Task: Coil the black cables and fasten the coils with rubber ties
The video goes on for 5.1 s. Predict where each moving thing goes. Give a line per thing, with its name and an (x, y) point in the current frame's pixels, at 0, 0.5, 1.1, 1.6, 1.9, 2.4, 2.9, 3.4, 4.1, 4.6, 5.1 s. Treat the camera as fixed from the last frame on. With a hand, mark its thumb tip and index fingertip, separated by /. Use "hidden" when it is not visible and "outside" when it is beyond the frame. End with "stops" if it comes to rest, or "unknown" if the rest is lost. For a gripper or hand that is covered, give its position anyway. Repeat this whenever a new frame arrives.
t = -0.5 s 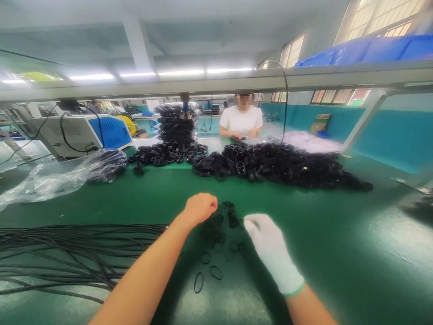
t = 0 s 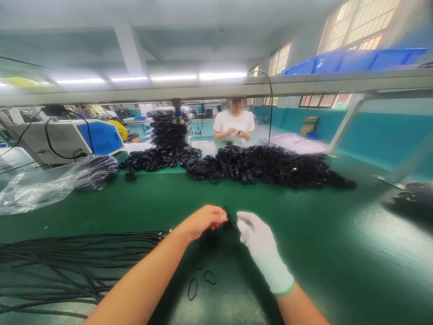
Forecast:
black rubber tie: (228, 219) (227, 246) (220, 250) (228, 238) (227, 252) (236, 252) hidden hidden hidden hidden hidden
black rubber tie: hidden hidden hidden hidden hidden hidden (229, 240) (221, 244) (232, 228) hidden hidden
left hand: (225, 217)/(225, 222) (223, 250)/(230, 254) (215, 245)/(218, 252) (193, 231)/(196, 236) (200, 234)/(199, 240) (223, 224)/(224, 228) (199, 214)/(204, 218) (219, 240)/(217, 247) (203, 224)/(204, 229) (225, 221)/(226, 222) (228, 228)/(226, 232)
right hand: (241, 222)/(239, 215) (228, 237)/(228, 246) (225, 250)/(224, 263) (233, 233)/(233, 245) (237, 249)/(245, 262) (245, 226)/(240, 228) (232, 236)/(232, 238) (229, 246)/(226, 250) (238, 232)/(237, 239) (251, 238)/(249, 244) (236, 229)/(234, 223)

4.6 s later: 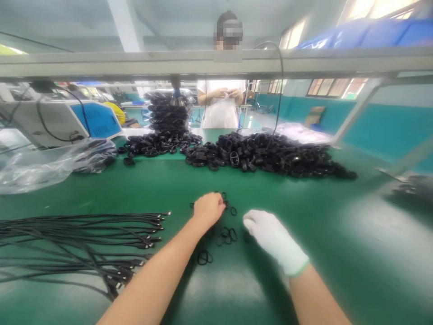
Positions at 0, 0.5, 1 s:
small clump of black rubber ties: (224, 204) (227, 214) (222, 217)
left hand: (223, 206)/(223, 207) (226, 212)/(223, 215) (218, 216)/(216, 219)
right hand: (248, 222)/(245, 228) (234, 213)/(232, 208) (228, 216)/(223, 224)

